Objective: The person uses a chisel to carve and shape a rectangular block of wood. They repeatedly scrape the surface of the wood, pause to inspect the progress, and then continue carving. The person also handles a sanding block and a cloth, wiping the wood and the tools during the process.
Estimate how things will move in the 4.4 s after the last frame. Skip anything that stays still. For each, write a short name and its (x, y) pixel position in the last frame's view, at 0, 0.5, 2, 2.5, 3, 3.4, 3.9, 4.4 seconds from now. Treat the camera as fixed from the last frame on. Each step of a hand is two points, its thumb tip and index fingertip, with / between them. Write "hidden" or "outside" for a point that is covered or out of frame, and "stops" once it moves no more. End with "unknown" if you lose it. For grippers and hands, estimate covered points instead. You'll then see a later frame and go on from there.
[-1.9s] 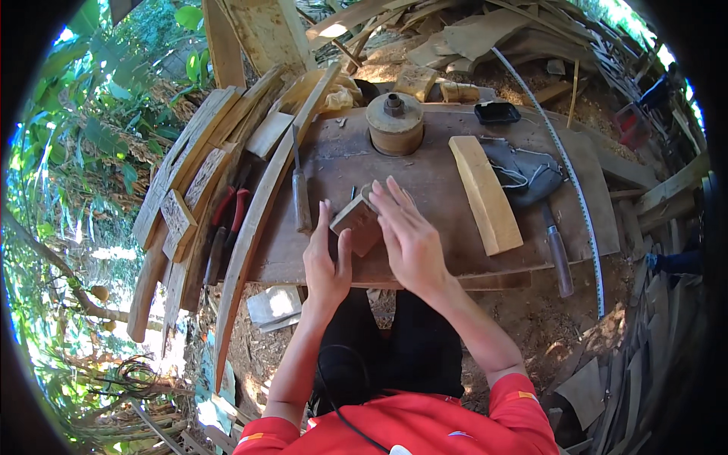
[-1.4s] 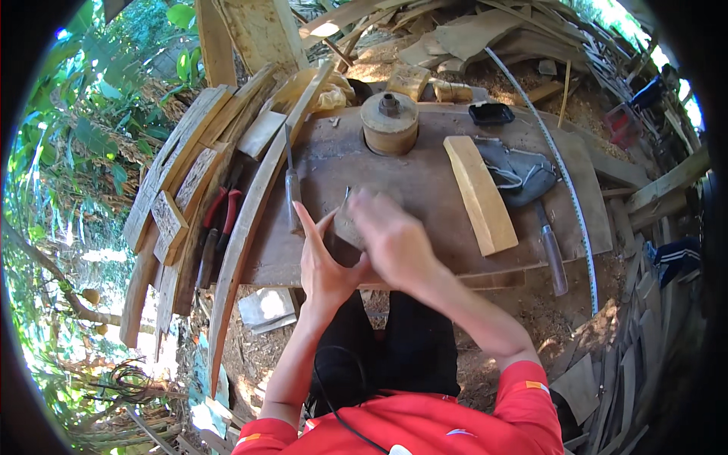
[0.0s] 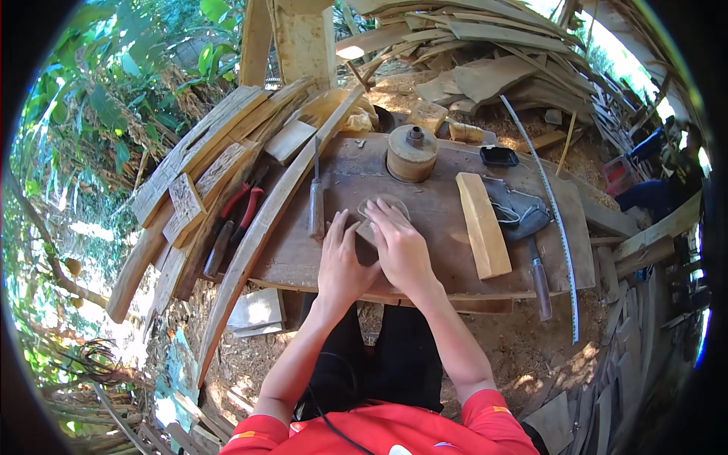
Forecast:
small rectangular wood block: (367, 231) (382, 243) (391, 241) stops
long yellow wooden mallet block: (483, 225) (483, 225) (483, 225) (479, 225) (509, 232) (496, 234) stops
round metal lid: (384, 212) (401, 218) (420, 212) (420, 212) (420, 212) (414, 210) (280, 180) (272, 179)
left hand: (381, 259)/(355, 220) (387, 268)/(367, 232) (386, 264)/(364, 225) (384, 264)/(365, 229) (371, 249)/(364, 233) (398, 206)/(377, 208) (303, 183)/(288, 174) (339, 202)/(326, 204)
right hand: (375, 228)/(370, 210) (390, 244)/(383, 224) (437, 222)/(452, 191) (472, 242)/(496, 215) (520, 233)/(497, 224) (487, 240)/(486, 222) stops

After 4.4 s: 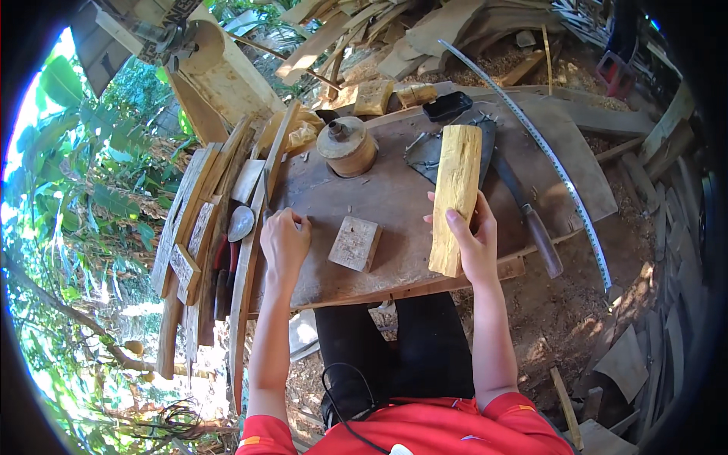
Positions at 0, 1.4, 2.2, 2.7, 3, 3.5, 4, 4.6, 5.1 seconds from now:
small rectangular wood block: (355, 243) (355, 196) (357, 190) stops
long yellow wooden mallet block: (455, 200) (460, 200) (458, 199) (460, 198) (461, 198) (455, 195) (454, 198) (456, 196) (460, 182)
wooden-handled chisel: (267, 202) (267, 202) (267, 202) (279, 219) (261, 241) (237, 237) (283, 203) (324, 199) (388, 233)
left hand: (308, 218)/(297, 224) (352, 201)/(337, 192) (386, 205)/(325, 170) (289, 246)/(271, 232) (245, 256)/(238, 244) (239, 213)/(246, 218) (311, 171)/(305, 203) (363, 171)/(344, 201) (444, 233)/(416, 235)
right hand: (449, 209)/(449, 187) (462, 205)/(461, 179) (464, 202)/(462, 178) (464, 204)/(466, 180) (464, 204)/(468, 181) (463, 201)/(466, 176) (462, 204)/(461, 175) (464, 201)/(465, 173) (471, 204)/(471, 176)

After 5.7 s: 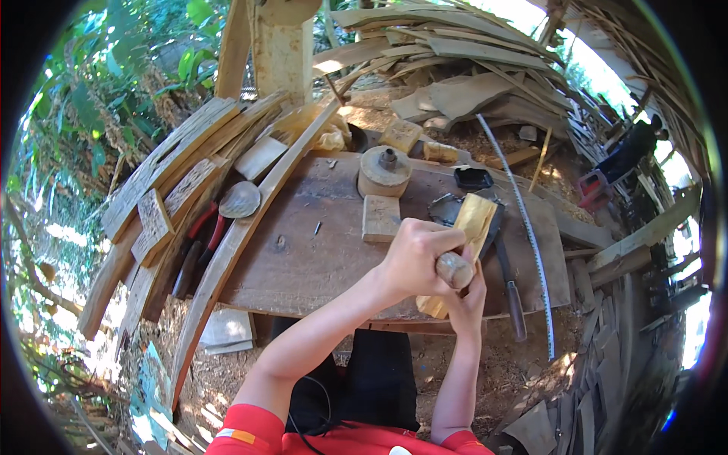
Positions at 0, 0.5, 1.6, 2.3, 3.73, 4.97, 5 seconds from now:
long yellow wooden mallet block: (464, 245) (453, 268) (490, 318) (495, 430) (470, 417) (458, 267) (457, 268)
wooden-handled chisel: (446, 263) (396, 216) (436, 267) (427, 276) (413, 288) (364, 221) (366, 222)
left hand: (463, 248)/(442, 258) (422, 202)/(406, 220) (456, 278)/(449, 271) (447, 300)/(444, 293) (431, 294)/(416, 300) (393, 200)/(379, 223) (397, 202)/(383, 224)
right hand: (438, 277)/(457, 250) (432, 292)/(457, 271) (462, 361)/(475, 339) (447, 391)/(471, 375) (429, 389)/(457, 369) (455, 284)/(460, 268) (452, 284)/(459, 268)

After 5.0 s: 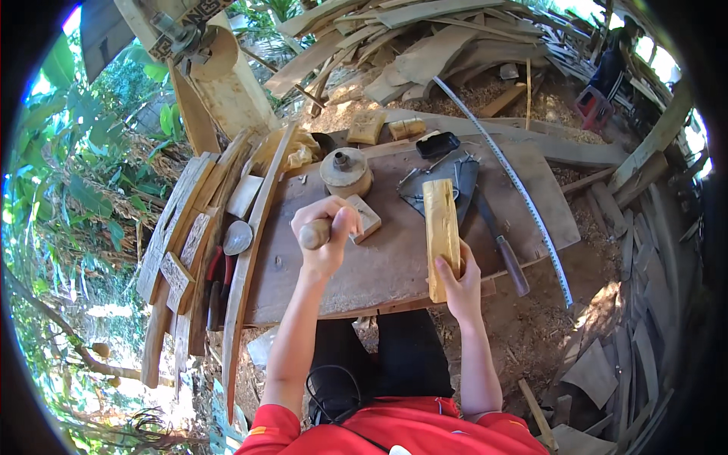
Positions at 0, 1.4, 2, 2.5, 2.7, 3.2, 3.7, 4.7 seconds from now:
long yellow wooden mallet block: (442, 239) (442, 239) (443, 240) (445, 241) (447, 241) (491, 291) (518, 372) (458, 282)
wooden-handled chisel: (321, 231) (401, 259) (407, 263) (403, 261) (394, 241) (381, 230) (380, 246) (388, 259)
left hand: (343, 205)/(341, 226) (422, 258)/(410, 252) (426, 258)/(411, 258) (418, 255)/(405, 253) (414, 231)/(394, 239) (401, 224)/(384, 227) (404, 235)/(384, 241) (412, 258)/(394, 257)

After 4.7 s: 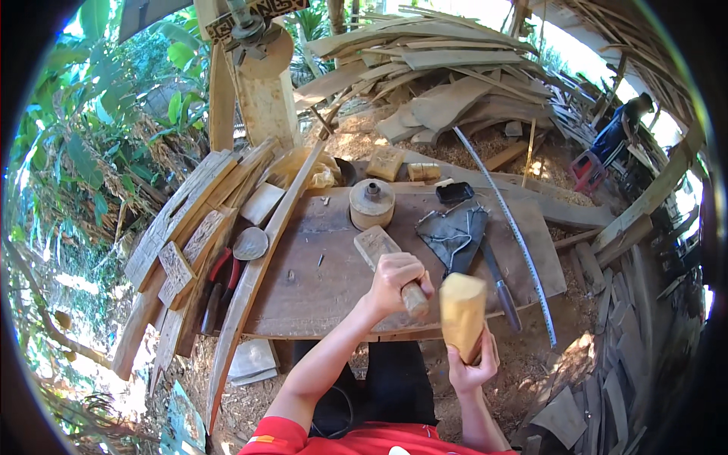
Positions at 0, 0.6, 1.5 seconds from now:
long yellow wooden mallet block: (463, 315) (446, 252) (448, 253)
wooden-handled chisel: (406, 288) (392, 294) (321, 292)
left hand: (427, 290)/(413, 286) (411, 289)/(397, 294) (353, 313)/(327, 292)
right hand: (452, 343)/(477, 321) (449, 266)/(452, 255) (453, 267)/(458, 255)

